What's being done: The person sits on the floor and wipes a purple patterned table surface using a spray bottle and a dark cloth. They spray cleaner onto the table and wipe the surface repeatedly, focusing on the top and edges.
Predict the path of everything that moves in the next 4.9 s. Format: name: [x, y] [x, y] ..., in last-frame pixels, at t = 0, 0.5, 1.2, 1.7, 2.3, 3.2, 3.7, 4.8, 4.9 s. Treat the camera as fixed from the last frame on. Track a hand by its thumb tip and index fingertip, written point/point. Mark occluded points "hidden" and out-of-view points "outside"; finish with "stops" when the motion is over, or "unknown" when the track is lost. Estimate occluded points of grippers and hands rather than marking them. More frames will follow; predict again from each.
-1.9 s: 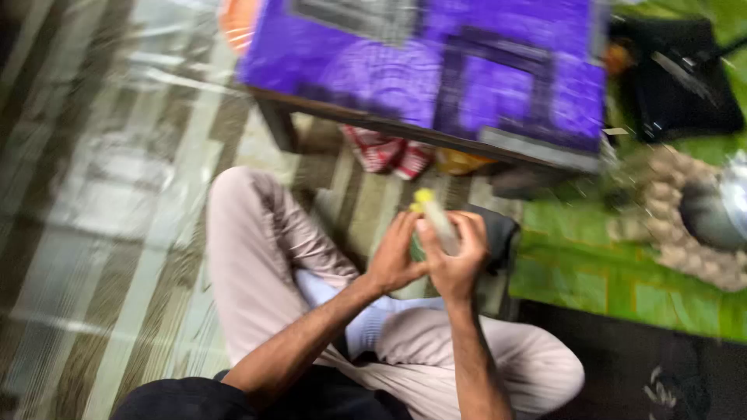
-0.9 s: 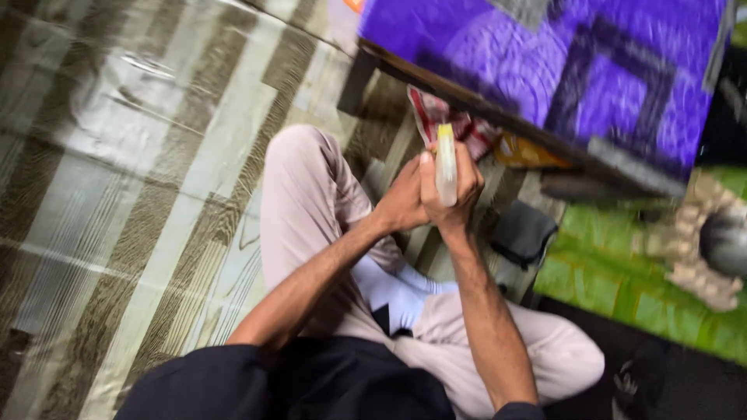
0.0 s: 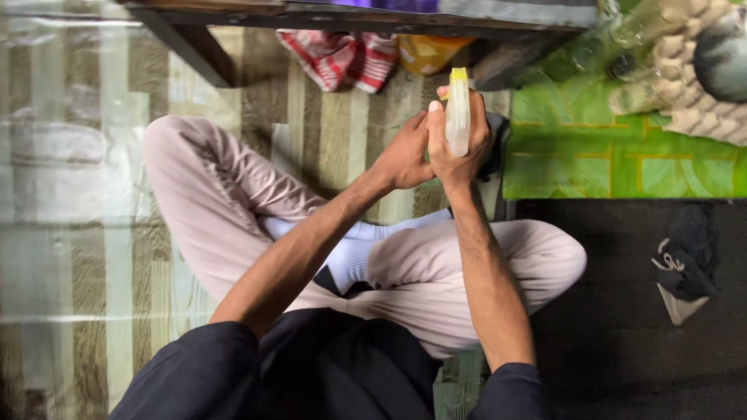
green spray bottle with white and yellow trigger head: [455, 123] [556, 120] [602, 133] [581, 142] [573, 144] stops
folded dark grey cloth: [493, 145] [493, 145] [477, 142] [466, 158] [478, 130] [534, 49] [470, 89] [478, 76] [460, 87]
left hand: [447, 161]/[448, 124] [506, 168]/[507, 129] [466, 152]/[471, 110] [461, 144]/[460, 129] [478, 128]/[476, 115] [545, 0]/outside [535, 2]/outside [537, 7]/outside [546, 4]/outside
right hand: [443, 102]/[444, 93] [535, 102]/[535, 97] [603, 109]/[627, 106] [571, 123]/[593, 129] [518, 157]/[545, 167] [569, 42]/[590, 51] [496, 82]/[512, 81] [514, 69]/[518, 75] [494, 80]/[498, 86]

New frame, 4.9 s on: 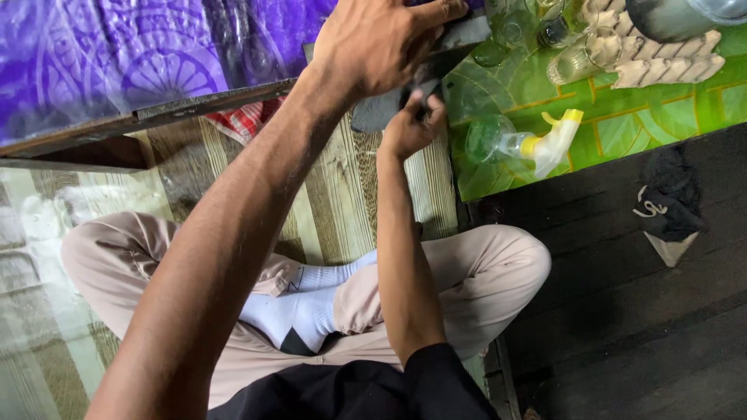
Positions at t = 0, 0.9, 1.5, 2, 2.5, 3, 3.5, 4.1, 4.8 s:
folded dark grey cloth: [391, 105] [390, 119] [423, 88] [400, 87] [399, 82] [352, 116] [378, 100] [409, 80] [401, 134]
left hand: [435, 33]/[459, 2] [446, 53]/[451, 25] [438, 39]/[449, 23] [431, 6]/[414, 17] outside/[411, 22] outside/[406, 19] outside/[406, 21] outside/[399, 10] [380, 1]/outside
right hand: [422, 94]/[428, 98] [417, 101]/[421, 104] [463, 74]/[469, 67] [440, 76]/[444, 77] [443, 69]/[448, 72] [393, 84]/[405, 82] [369, 101]/[387, 95] [445, 71]/[458, 71] [423, 107]/[441, 102]

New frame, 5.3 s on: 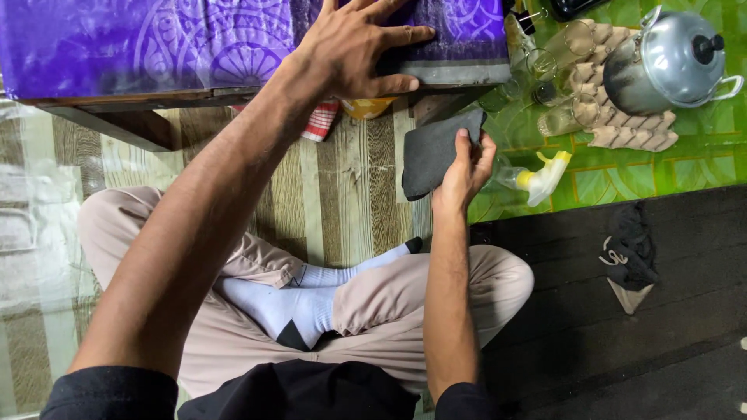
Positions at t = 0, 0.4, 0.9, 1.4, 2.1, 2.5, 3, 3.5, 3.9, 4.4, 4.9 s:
folded dark grey cloth: [438, 153] [456, 117] [341, 113] [382, 118] [374, 114] [229, 119] [347, 132] [280, 101] [284, 166] [132, 126] [165, 113]
right hand: [464, 134]/[474, 129] [486, 105]/[509, 99] [347, 109]/[362, 103] [394, 114]/[408, 112] [378, 122]/[373, 103] [227, 139]/[231, 126] [366, 128]/[376, 119] [272, 120]/[267, 113] [294, 155]/[284, 144] [147, 138]/[129, 130] [158, 136]/[139, 126]

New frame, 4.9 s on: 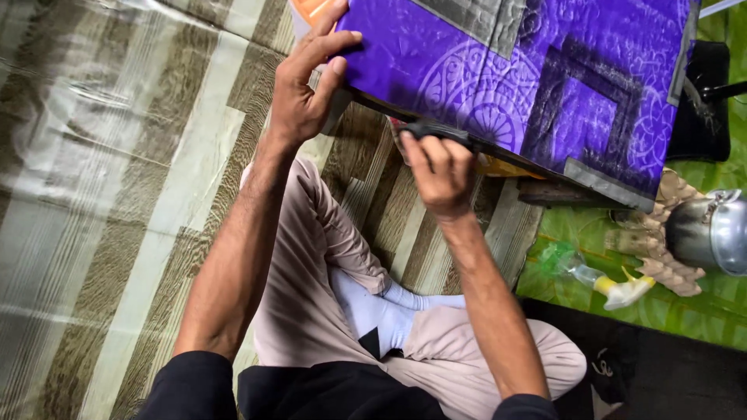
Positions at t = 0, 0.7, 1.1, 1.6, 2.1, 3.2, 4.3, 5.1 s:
folded dark grey cloth: [434, 134] [479, 170] [299, 87] [335, 108] [313, 128] [342, 115] [502, 174] [557, 196]
left hand: [341, 58]/[359, 37] [319, 84]/[324, 56] [300, 84]/[319, 70] [267, 85]/[298, 78] [220, 100]/[245, 86] [261, 84]/[289, 81] [317, 94]/[322, 87] [453, 172]/[450, 171]
right hand: [411, 146]/[407, 134] [489, 171]/[493, 159] [302, 94]/[297, 82] [354, 111]/[347, 95] [307, 138]/[302, 128] [363, 104]/[356, 93] [516, 163]/[510, 161] [571, 190]/[560, 186]

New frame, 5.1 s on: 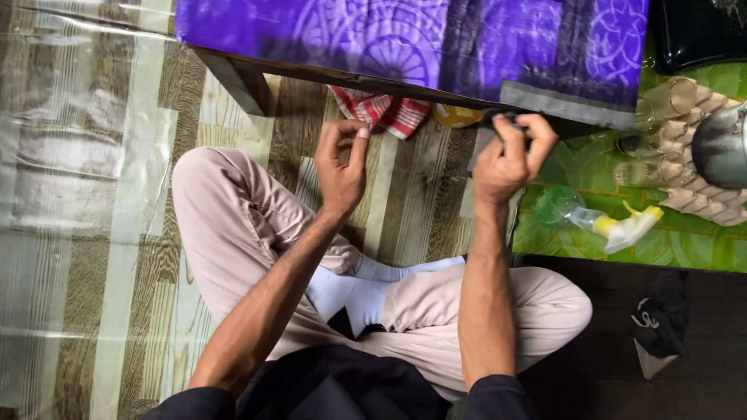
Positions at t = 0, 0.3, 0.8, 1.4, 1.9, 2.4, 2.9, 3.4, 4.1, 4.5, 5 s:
folded dark grey cloth: [495, 133] [569, 165] [530, 141] [520, 146] [582, 159] [525, 151] [459, 165] [422, 174] [409, 170] [372, 175] [270, 109]
left hand: [364, 129]/[363, 128] [432, 119]/[411, 100] [467, 90]/[446, 92] [471, 91]/[449, 88] [470, 90]/[456, 92] [467, 93]/[451, 93] [455, 159]/[445, 143] [405, 159]/[399, 139] [386, 181]/[380, 172] [345, 145]/[340, 123] [172, 53]/[149, 29]
right hand: [511, 122]/[495, 120] [585, 151]/[594, 141] [554, 144]/[552, 131] [542, 138]/[541, 140] [613, 149]/[625, 152] [559, 149]/[569, 152] [483, 157]/[507, 136] [416, 192]/[425, 167] [396, 194]/[458, 138] [359, 186]/[374, 152] [284, 127]/[263, 83]

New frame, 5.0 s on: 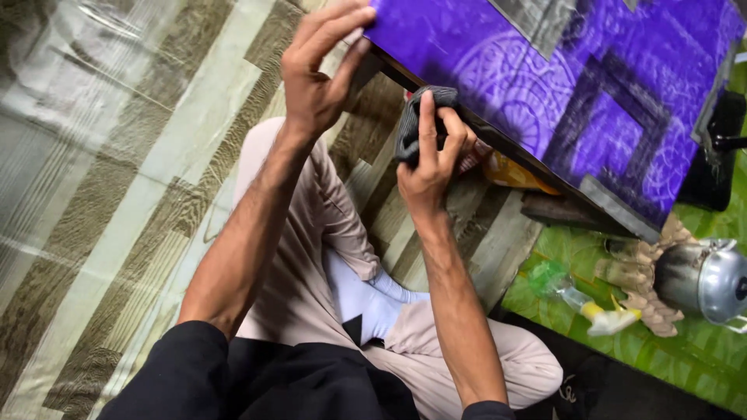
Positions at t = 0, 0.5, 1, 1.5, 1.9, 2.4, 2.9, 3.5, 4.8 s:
folded dark grey cloth: [420, 121] [361, 73] [365, 87] [334, 100] [321, 94] [312, 114] [342, 33] [372, 63] [373, 52]
left hand: [365, 38]/[364, 12] [344, 20]/[359, 7] [329, 22]/[352, 4] [279, 28]/[290, 13] [275, 30]/[291, 24] [263, 27]/[279, 19] [225, 25]/[247, 17] [261, 42]/[285, 41] [227, 32]/[264, 30]
right hand: [420, 141]/[431, 100] [362, 98]/[354, 53] [341, 104]/[333, 76] [352, 121]/[326, 84] [322, 102]/[310, 82] [339, 128]/[302, 88] [328, 80]/[316, 37] [329, 82]/[337, 93] [322, 81]/[343, 53]

